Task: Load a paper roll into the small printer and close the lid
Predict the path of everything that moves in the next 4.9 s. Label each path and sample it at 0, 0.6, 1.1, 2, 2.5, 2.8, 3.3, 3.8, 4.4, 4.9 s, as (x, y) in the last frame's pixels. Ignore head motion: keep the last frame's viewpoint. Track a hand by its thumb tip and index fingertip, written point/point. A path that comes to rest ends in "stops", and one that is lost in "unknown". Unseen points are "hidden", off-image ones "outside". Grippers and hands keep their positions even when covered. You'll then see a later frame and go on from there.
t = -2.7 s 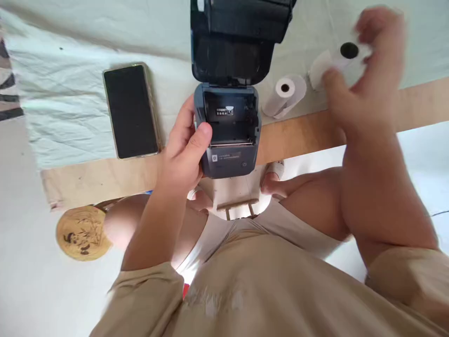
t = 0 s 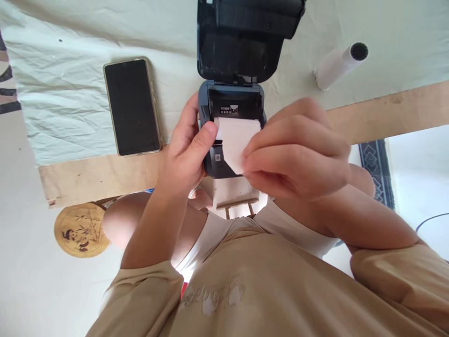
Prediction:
white paper roll with narrow core: (238, 133) (231, 131) (233, 133) (235, 143) (235, 148) (235, 151) (233, 157) (233, 158) (232, 161) (234, 163)
left hand: (210, 122)/(218, 92) (223, 141)/(218, 96) (231, 146)/(220, 95) (232, 162)/(209, 84) (233, 162)/(208, 82) (235, 167)/(207, 80) (215, 136)/(204, 79) (215, 137)/(206, 80) (199, 124)/(209, 85) (200, 124)/(207, 83)
right hand: (245, 162)/(245, 166) (229, 176)/(234, 171) (257, 154)/(251, 147) (258, 127)/(255, 115) (252, 135)/(250, 125) (253, 133)/(249, 125) (246, 138)/(239, 75) (242, 141)/(240, 75) (245, 141)/(243, 80) (244, 142)/(244, 78)

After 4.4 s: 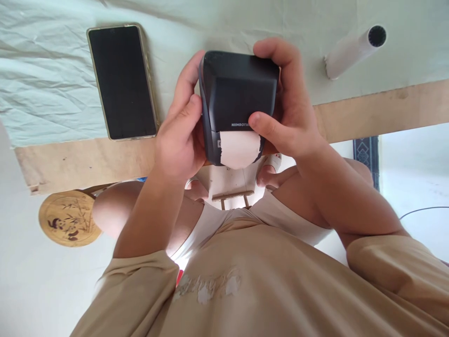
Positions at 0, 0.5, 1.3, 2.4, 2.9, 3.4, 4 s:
white paper roll with narrow core: (240, 146) (241, 148) (240, 148) (242, 108) (241, 109) (264, 94) (291, 77)
left hand: (204, 103)/(216, 59) (204, 104)/(213, 57) (203, 95)/(217, 53) (214, 107)/(215, 50) (213, 103)/(215, 54) stops

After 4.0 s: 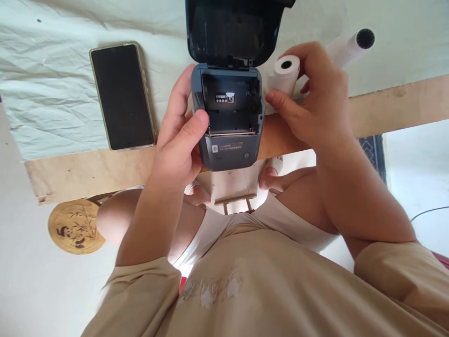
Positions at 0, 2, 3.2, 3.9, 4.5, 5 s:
thin paper roll with wide black core: (349, 51) hidden (232, 120) (237, 130) (232, 146) (230, 156)
left hand: (204, 112)/(204, 65) (207, 108)/(207, 66) (210, 119)/(213, 73) (231, 154)/(207, 71) (230, 152)/(195, 59) (220, 133)/(215, 93)

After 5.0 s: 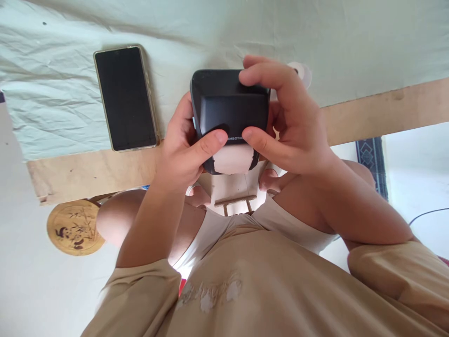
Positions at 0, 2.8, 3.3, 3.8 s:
small dark label printer: (230, 119) (220, 115) (223, 116) (225, 117)
thin paper roll with wide black core: (233, 157) (229, 109) hidden hidden
left hand: (224, 134)/(218, 95) (190, 100)/(214, 96) unknown
right hand: (244, 134)/(237, 82) (243, 99)/(239, 102) (269, 140)/(260, 100) unknown

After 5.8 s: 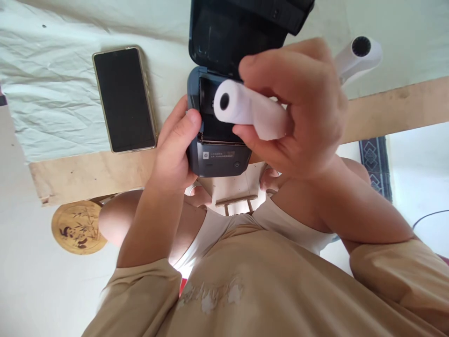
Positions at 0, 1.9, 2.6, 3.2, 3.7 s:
small dark label printer: (222, 120) (220, 119) (220, 110) (221, 111) (219, 120)
white paper roll with narrow core: hidden (225, 129) (227, 139) (228, 146) (224, 162)
left hand: (195, 103)/(219, 103) (224, 147)/(186, 66) (226, 160)/(187, 64) (226, 169)/(191, 66) (210, 140)/(210, 108)

